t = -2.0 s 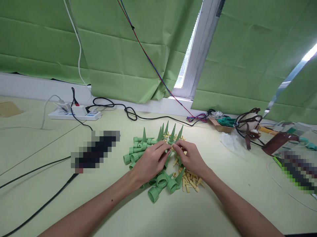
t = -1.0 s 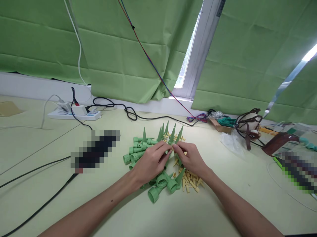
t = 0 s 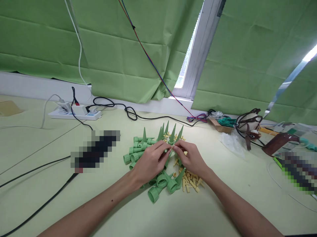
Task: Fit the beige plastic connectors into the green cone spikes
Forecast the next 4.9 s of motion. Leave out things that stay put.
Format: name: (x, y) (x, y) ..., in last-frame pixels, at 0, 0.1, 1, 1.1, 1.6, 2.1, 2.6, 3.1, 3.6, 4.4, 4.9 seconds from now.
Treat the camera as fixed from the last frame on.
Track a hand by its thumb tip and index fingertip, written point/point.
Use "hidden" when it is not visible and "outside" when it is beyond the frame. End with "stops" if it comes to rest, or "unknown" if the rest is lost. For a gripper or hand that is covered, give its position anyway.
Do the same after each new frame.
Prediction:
right hand: (174, 146)/(175, 153) (174, 146)/(179, 156) (175, 146)/(173, 149) (175, 146)/(174, 151) (174, 146)/(178, 155) (175, 147)/(175, 153) (174, 147)/(182, 156) (175, 145)/(180, 154) (175, 146)/(182, 155) stops

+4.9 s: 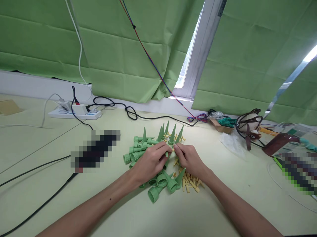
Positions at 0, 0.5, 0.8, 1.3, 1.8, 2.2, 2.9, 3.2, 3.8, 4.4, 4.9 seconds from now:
green cone spike: (167, 154) (168, 154) (168, 154) (166, 152) (166, 151) (166, 151) (171, 150) (173, 148) (191, 135) (185, 143) (184, 142)
left hand: (168, 153)/(174, 155) (168, 153)/(174, 155) (168, 153)/(174, 155) (169, 152)/(174, 153) (167, 151)/(173, 149) (167, 152)/(173, 145) (164, 155)/(175, 144) (166, 156)/(176, 146) (167, 150)/(170, 149) stops

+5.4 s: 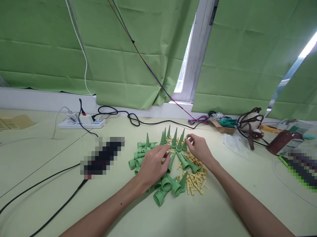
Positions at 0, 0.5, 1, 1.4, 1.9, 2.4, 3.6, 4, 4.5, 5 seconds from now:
green cone spike: (171, 162) (171, 162) (171, 162) (170, 160) (171, 159) (169, 155) (166, 153) (167, 156) stops
beige plastic connector: hidden hidden hidden hidden hidden hidden hidden (172, 154) (176, 147) (175, 147)
left hand: (169, 154)/(172, 150) (166, 151)/(169, 148) (169, 156)/(169, 160) (171, 160)/(170, 164) (172, 160)/(170, 163) (173, 157)/(171, 159) (169, 149)/(167, 152) (170, 150)/(168, 156) (170, 153)/(171, 154) (169, 151)/(172, 146)
right hand: (186, 139)/(186, 140) (180, 146)/(179, 147) (177, 157)/(172, 158) (177, 160)/(171, 161) (178, 158)/(173, 159) (178, 152)/(171, 145) (173, 158)/(172, 161) (176, 155)/(171, 155) (179, 149)/(173, 143) (178, 150)/(172, 145)

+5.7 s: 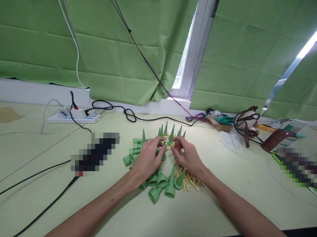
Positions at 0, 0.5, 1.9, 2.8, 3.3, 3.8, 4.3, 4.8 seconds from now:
green cone spike: (163, 153) (162, 154) (162, 153) (164, 149) (165, 149) (165, 149) (166, 148) (168, 148)
left hand: (165, 146)/(166, 143) (169, 152)/(169, 151) (165, 150)/(165, 150) (164, 145)/(163, 149) (166, 145)/(165, 150) (166, 146)/(165, 150) (168, 148)/(167, 149) (169, 154)/(172, 147)
right hand: (174, 148)/(172, 143) (173, 148)/(174, 146) (174, 147)/(173, 151) (173, 149)/(172, 153) (173, 148)/(172, 152) (173, 148)/(172, 153) (173, 147)/(173, 154) (174, 145)/(175, 152)

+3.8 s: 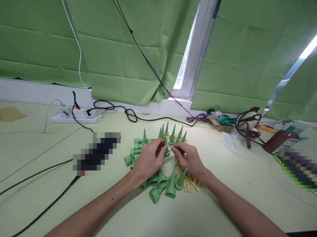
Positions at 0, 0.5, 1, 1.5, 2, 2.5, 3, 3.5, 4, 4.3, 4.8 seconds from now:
left hand: (167, 146)/(166, 150) (169, 148)/(168, 149) (170, 154)/(173, 147) (167, 146)/(171, 144) (169, 145)/(162, 158) (173, 148)/(168, 156) (172, 150)/(166, 156) (170, 152)/(170, 154) (166, 150)/(167, 152) (166, 141)/(160, 154) (170, 145)/(171, 148)

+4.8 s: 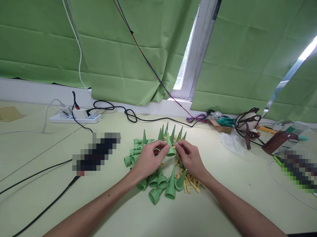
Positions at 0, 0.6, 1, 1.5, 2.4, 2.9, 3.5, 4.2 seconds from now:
green cone spike: (170, 147) (169, 147) (169, 148) (171, 154) (171, 149) stops
left hand: (170, 146)/(171, 149) (171, 151)/(170, 148) (169, 153)/(170, 150) (166, 154)/(175, 154) (171, 144)/(166, 144) (171, 151)/(169, 141) (168, 154)/(175, 143) (167, 141)/(168, 145)

